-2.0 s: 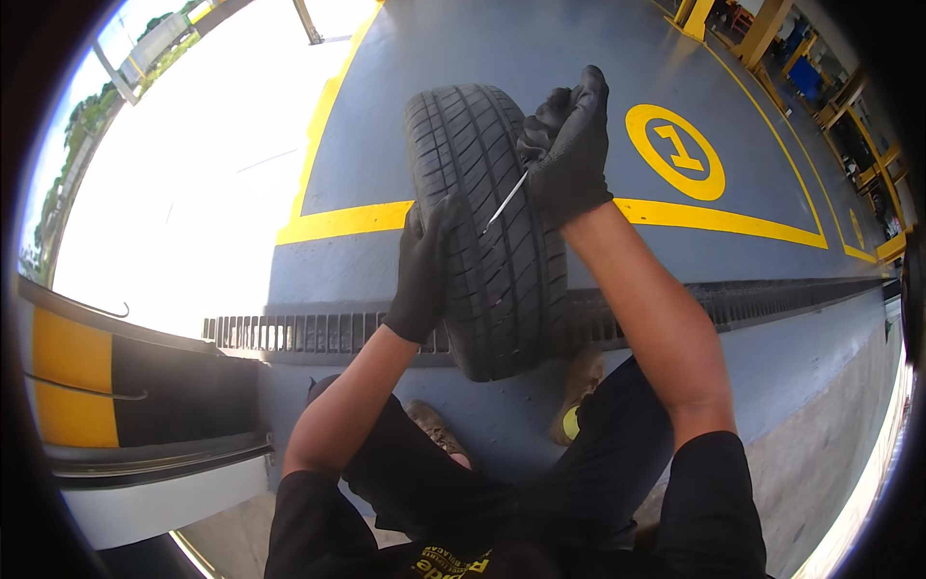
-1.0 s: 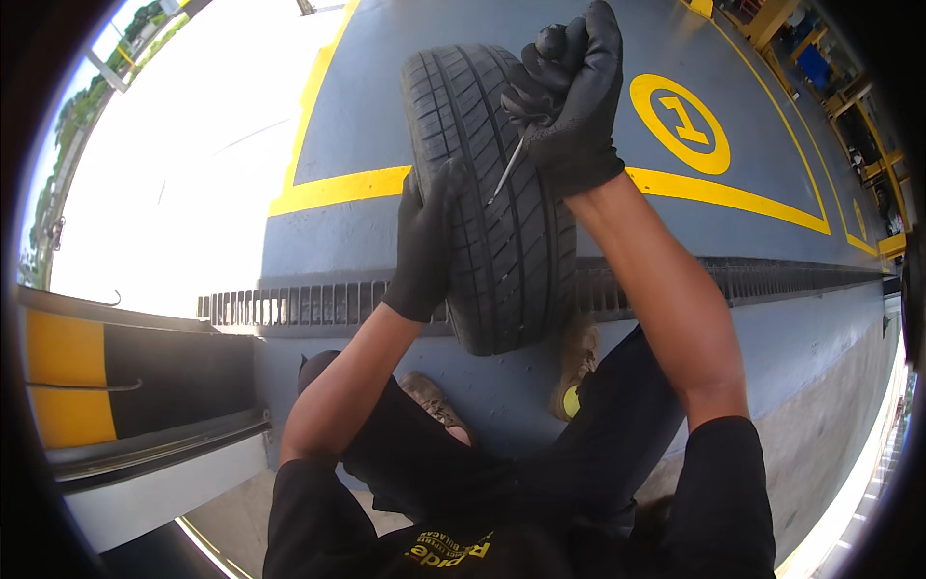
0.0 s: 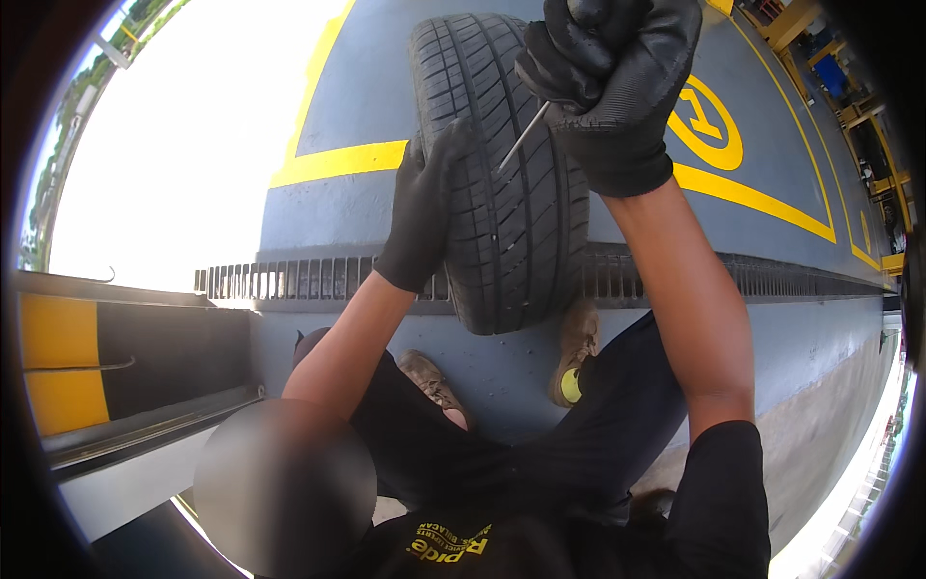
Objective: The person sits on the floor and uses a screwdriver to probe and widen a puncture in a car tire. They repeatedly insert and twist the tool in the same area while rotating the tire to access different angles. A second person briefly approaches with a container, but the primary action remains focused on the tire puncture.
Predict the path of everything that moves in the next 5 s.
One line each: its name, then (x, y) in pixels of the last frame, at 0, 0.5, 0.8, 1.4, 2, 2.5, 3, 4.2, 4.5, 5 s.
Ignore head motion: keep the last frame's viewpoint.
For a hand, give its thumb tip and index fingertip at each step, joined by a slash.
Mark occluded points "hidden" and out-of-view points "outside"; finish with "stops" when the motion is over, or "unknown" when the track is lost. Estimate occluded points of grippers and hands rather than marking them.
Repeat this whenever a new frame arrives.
screwdriver with black and blue handle: (554, 96) (545, 123) (555, 110) (555, 110) (551, 116) (566, 111) (552, 113) (539, 139) (581, 141) (538, 143)
left hand: (449, 134)/(461, 125) (453, 131)/(464, 127) (454, 131)/(466, 130) (442, 133)/(456, 129) (424, 134)/(445, 126) (450, 125)/(459, 125) (443, 127)/(452, 128) (453, 127)/(463, 127) (453, 121)/(467, 128) (448, 131)/(457, 127)
right hand: outside/(606, 26) outside/(591, 42) outside/(578, 56) (641, 6)/(601, 54) (644, 18)/(597, 62) outside/(609, 49) (632, 16)/(603, 74) outside/(555, 52) (660, 80)/(566, 132) (612, 6)/(585, 64)

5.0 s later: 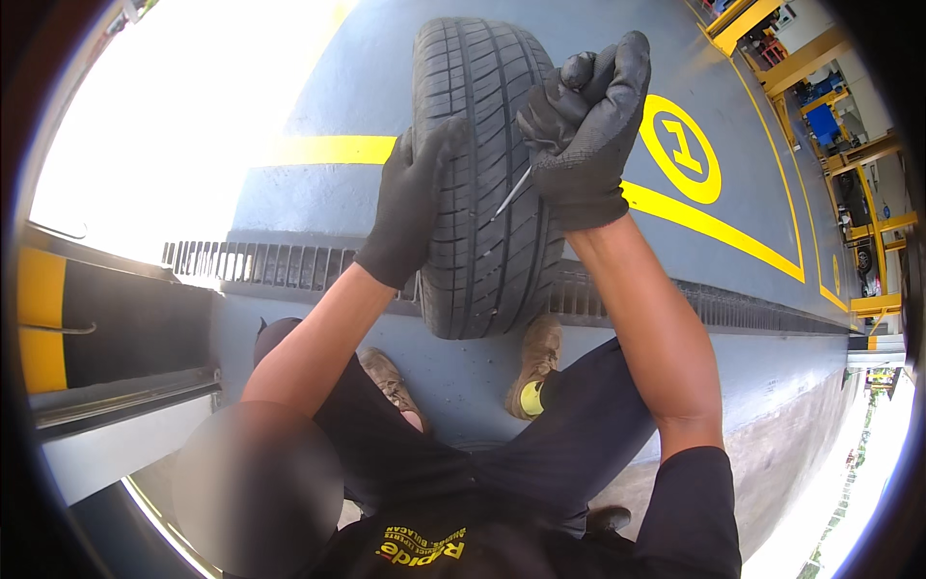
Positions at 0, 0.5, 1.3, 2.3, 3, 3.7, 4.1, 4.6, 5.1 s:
black car tire: (488, 178) (492, 165) (508, 165) (504, 164) (500, 169) stops
screwdriver with black and blue handle: (540, 156) (548, 121) (557, 93) (555, 69) (545, 73) (497, 92) stops
left hand: (452, 131)/(457, 129) (451, 131)/(408, 94) (498, 222)/(505, 199) (469, 179)/(469, 156) (460, 179)/(469, 160) (462, 178)/(475, 161) stops
right hand: (635, 39)/(599, 89) (630, 30)/(595, 70) (617, 24)/(584, 41) (560, 14)/(547, 40) (535, 22)/(521, 54) (471, 72)/(471, 82) (461, 79)/(467, 87) (456, 85)/(467, 87) (461, 87)/(465, 83)

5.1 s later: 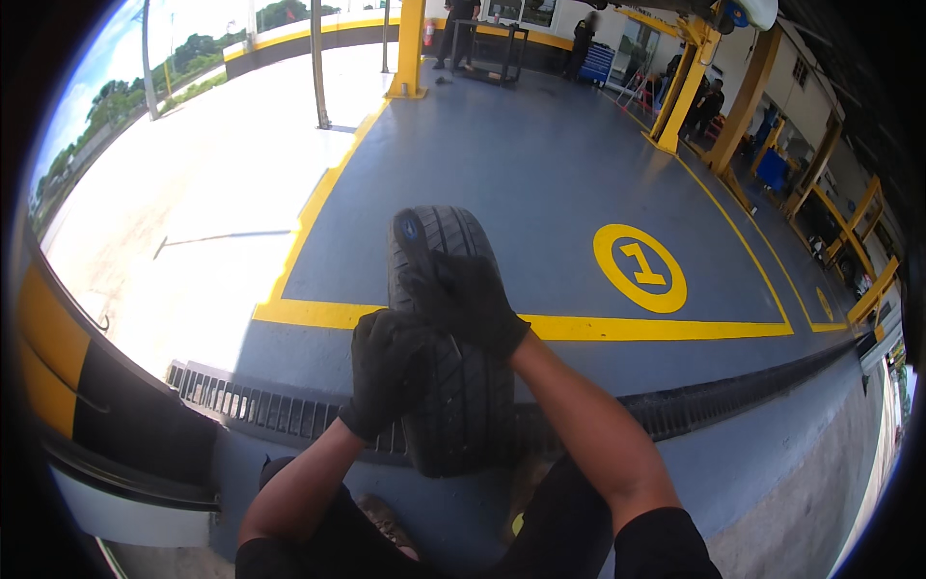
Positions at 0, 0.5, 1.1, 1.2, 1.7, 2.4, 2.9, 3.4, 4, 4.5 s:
screwdriver with black and blue handle: (431, 284) (452, 261) (450, 264) (448, 265) (419, 288) (408, 300) (396, 308) (376, 319) (345, 332) (335, 297)
left hand: (418, 351)/(428, 333) (407, 345)/(422, 333) (408, 342)/(423, 334) (408, 341)/(423, 334) (410, 346)/(420, 332) (406, 339)/(410, 317) (369, 318)/(372, 299) (335, 290)/(345, 274) (329, 272)/(330, 265) (277, 216)/(308, 247)
right hand: (409, 283)/(414, 276) (441, 235)/(432, 249) (439, 233)/(435, 263) (437, 234)/(433, 263) (405, 278)/(406, 260) (389, 301)/(417, 303) (377, 323)/(410, 308) (380, 335)/(404, 321) (403, 268)/(418, 273) (421, 252)/(436, 271)

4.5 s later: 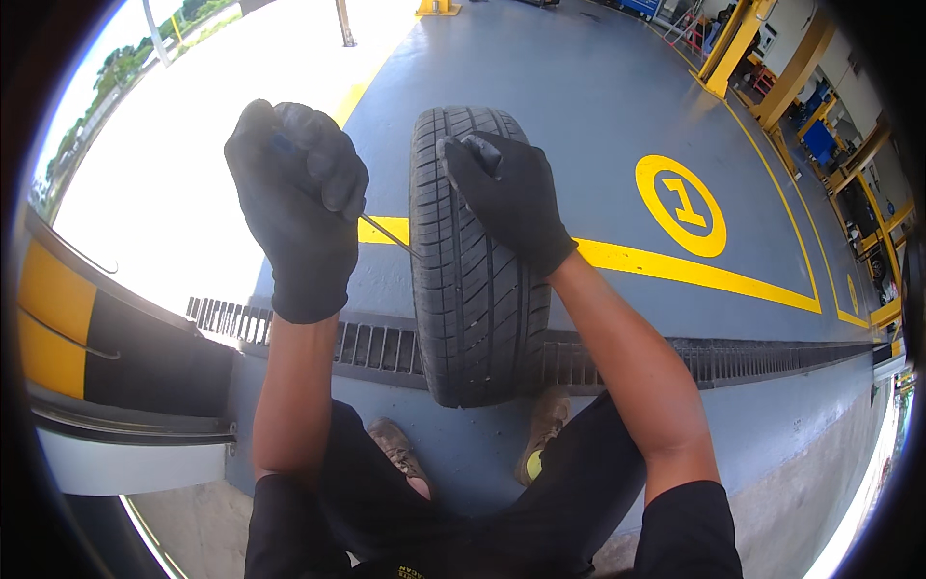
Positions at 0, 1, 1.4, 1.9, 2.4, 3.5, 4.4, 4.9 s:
black car tire: (479, 258) (469, 266) (482, 259) (467, 261) (440, 277) (472, 257) stops
screwdriver with black and blue handle: (340, 200) (374, 218) (394, 318) (476, 190) hidden (392, 213) (421, 211) (457, 198)
left hand: (268, 110)/(305, 141) (328, 162)/(391, 199) (427, 319)/(436, 299) (529, 177)/(515, 204) (391, 120)/(392, 115) (384, 152)/(395, 194) (397, 171)/(427, 209) (455, 187)/(486, 169)
right hand: (452, 151)/(470, 175) (445, 157)/(469, 181) (467, 145)/(481, 173) (469, 158)/(473, 168) (409, 205)/(419, 178) (415, 204)/(427, 183) (437, 217)/(444, 192) (408, 274)/(413, 208)

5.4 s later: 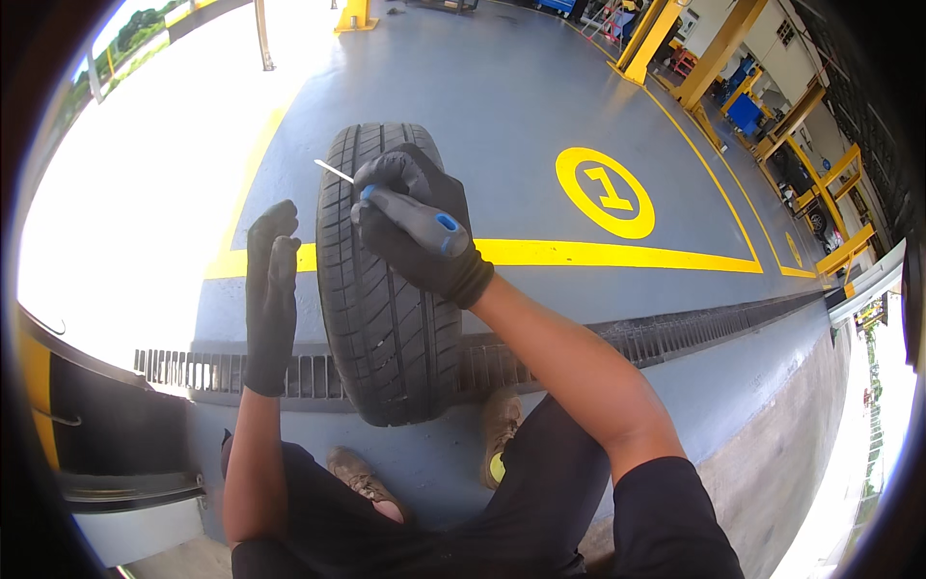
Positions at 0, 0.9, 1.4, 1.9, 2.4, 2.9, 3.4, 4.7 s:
black car tire: (388, 275) (378, 277) (365, 281) (373, 276) (368, 282) stops
screwdriver with black and blue handle: (379, 198) (434, 252) (441, 276) (443, 267) (431, 240) (437, 279) (424, 223) (423, 245)
left hand: (287, 233)/(296, 200) (387, 296)/(349, 243) (366, 292)/(350, 246) (360, 270)/(353, 251) (347, 270)/(356, 253) (356, 259)/(362, 242) (350, 268)/(352, 250) (343, 258)/(356, 248)
right hand: (364, 208)/(368, 188) (413, 239)/(418, 250) (421, 271)/(417, 267) (415, 245)/(424, 264) (426, 201)/(418, 237) (414, 250)/(421, 272) (407, 184)/(407, 225) (404, 216)/(403, 245)

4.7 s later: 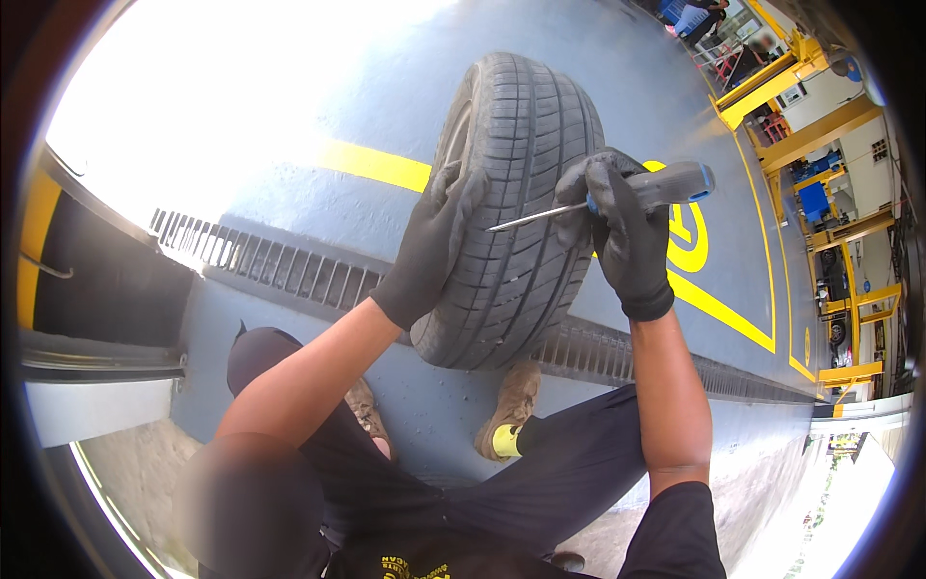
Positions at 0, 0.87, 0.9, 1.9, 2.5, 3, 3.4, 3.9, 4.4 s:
screwdriver with black and blue handle: (596, 203) (595, 224) (594, 230) (595, 203) (617, 183) (593, 211) (553, 258) (523, 276) (603, 189)
left hand: (475, 177)/(473, 173) (454, 171)/(477, 174) (453, 171)/(477, 174) (460, 187)/(468, 163) (446, 175)/(453, 157) (450, 181)/(453, 159) (445, 198)/(436, 163) (452, 206)/(442, 162) (470, 185)/(452, 149)
right hand: (592, 167)/(571, 193) (591, 184)/(566, 207) (590, 190)/(561, 212) (599, 169)/(577, 191) (631, 146)/(596, 177) (594, 174)/(574, 204) (540, 245)/(525, 240) (505, 273)/(502, 251) (616, 149)/(573, 173)

